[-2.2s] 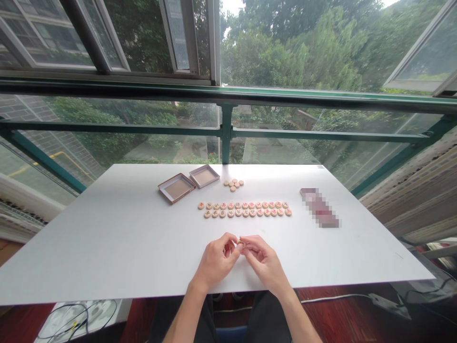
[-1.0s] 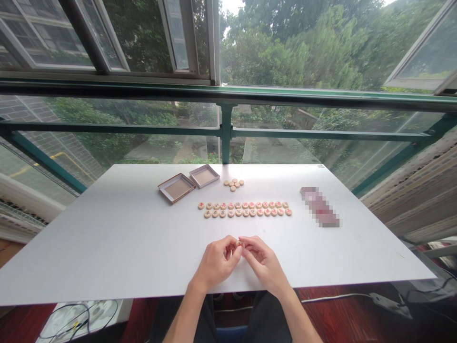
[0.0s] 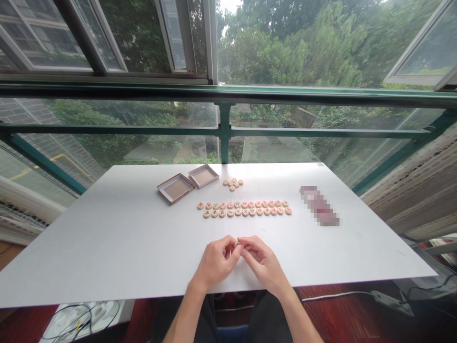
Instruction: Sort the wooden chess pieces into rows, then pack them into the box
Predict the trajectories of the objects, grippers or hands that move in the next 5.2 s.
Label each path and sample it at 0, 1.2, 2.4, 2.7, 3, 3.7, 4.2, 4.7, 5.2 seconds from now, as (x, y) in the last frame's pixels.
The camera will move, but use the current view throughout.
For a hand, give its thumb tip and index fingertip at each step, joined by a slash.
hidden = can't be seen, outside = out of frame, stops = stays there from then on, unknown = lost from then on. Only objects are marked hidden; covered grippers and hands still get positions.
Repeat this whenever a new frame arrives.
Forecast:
round wooden chess piece, red character: (239, 243) (239, 245) (239, 244) (239, 242) (239, 243) (197, 214) stops
left hand: (239, 247)/(238, 253) (239, 245)/(239, 253) (238, 244)/(238, 253) (240, 245)/(238, 252) (240, 244)/(239, 253) (198, 214)/(191, 225) (197, 214)/(193, 228) (222, 238)/(216, 250) (219, 238)/(216, 252)
right hand: (244, 250)/(238, 240) (244, 250)/(239, 239) (244, 249)/(239, 239) (244, 250)/(239, 240) (245, 248)/(240, 238) (247, 246)/(241, 242) (246, 247)/(241, 243) (252, 212)/(247, 207) (242, 185)/(238, 182)

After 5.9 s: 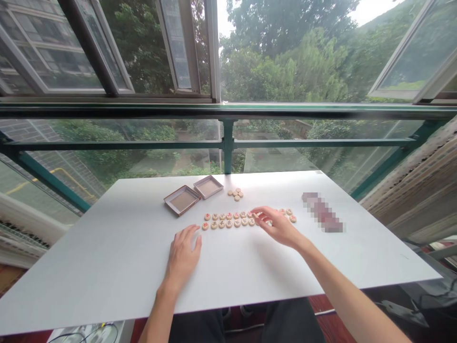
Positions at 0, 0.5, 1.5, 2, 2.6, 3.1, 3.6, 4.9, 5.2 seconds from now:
round wooden chess piece, red character: (256, 215) (254, 250) (257, 249) (253, 254) stops
left hand: (198, 237)/(200, 227) (202, 239)/(209, 224) (248, 247)/(251, 251) (251, 252)/(249, 262) (248, 253)/(249, 261) stops
right hand: (257, 218)/(250, 214) (255, 251)/(251, 245) (258, 253)/(254, 244) (256, 259)/(249, 251) (255, 259)/(248, 248) (256, 257)/(249, 247) (255, 255)/(250, 249) (256, 255)/(251, 250) (255, 258)/(250, 249)

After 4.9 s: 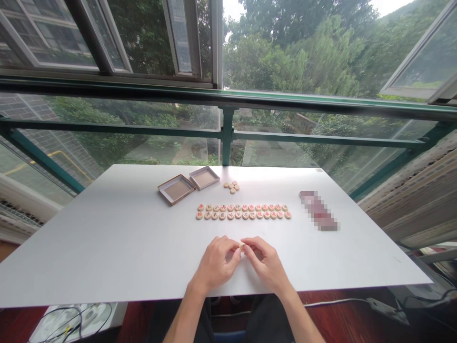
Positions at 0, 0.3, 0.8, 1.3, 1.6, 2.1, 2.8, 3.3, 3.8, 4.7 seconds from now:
round wooden chess piece, red character: (241, 245) (241, 246) (240, 245) (240, 245) (240, 245) (240, 245) (239, 244) (239, 243) (194, 213) hidden
left hand: (239, 250)/(243, 254) (238, 248)/(242, 254) (241, 246)/(240, 256) (240, 247)/(240, 256) (240, 249)/(242, 254) (241, 247)/(241, 255) (239, 247)/(240, 256) (240, 246)/(241, 252) (197, 212)/(197, 217) (196, 204)/(188, 215)

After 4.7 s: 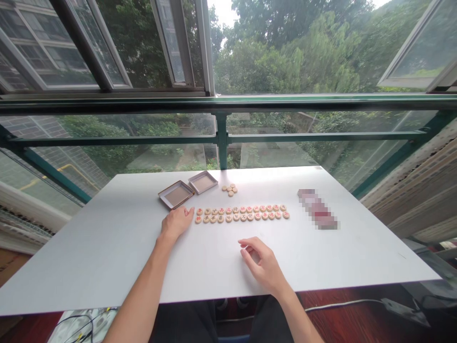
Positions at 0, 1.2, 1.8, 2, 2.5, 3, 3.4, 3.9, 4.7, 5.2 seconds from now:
round wooden chess piece, black character: (231, 193) (231, 193) (234, 191) (243, 223) (239, 247) stops
left hand: (194, 209)/(188, 220) (230, 190)/(222, 191) (238, 192)/(232, 191) (244, 219)/(241, 217) (243, 252)/(240, 248) (240, 249)/(241, 248) (238, 248)/(240, 247) (237, 248)/(240, 245) (242, 256)/(244, 248) (243, 255)/(244, 247)
right hand: (245, 250)/(239, 244) (254, 243)/(249, 238) (253, 245)/(247, 239) (251, 245)/(248, 234) (244, 253)/(240, 249) (242, 250)/(239, 248) (242, 252)/(239, 246) (241, 254)/(238, 243) (244, 248)/(242, 248) (244, 248)/(243, 247)

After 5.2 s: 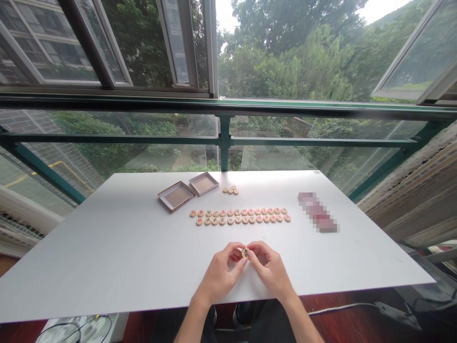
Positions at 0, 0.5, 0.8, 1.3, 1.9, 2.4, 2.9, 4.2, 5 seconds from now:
round wooden chess piece, black character: (245, 252) (245, 255) (245, 253) (243, 250) (243, 250) (244, 251) (243, 251) (198, 232) (190, 221)
left hand: (247, 258)/(248, 250) (248, 260)/(249, 251) (247, 259)/(248, 251) (245, 253)/(245, 252) (243, 253)/(245, 251) (244, 256)/(245, 250) (244, 254)/(244, 252) (199, 231)/(198, 228) (193, 219)/(190, 219)

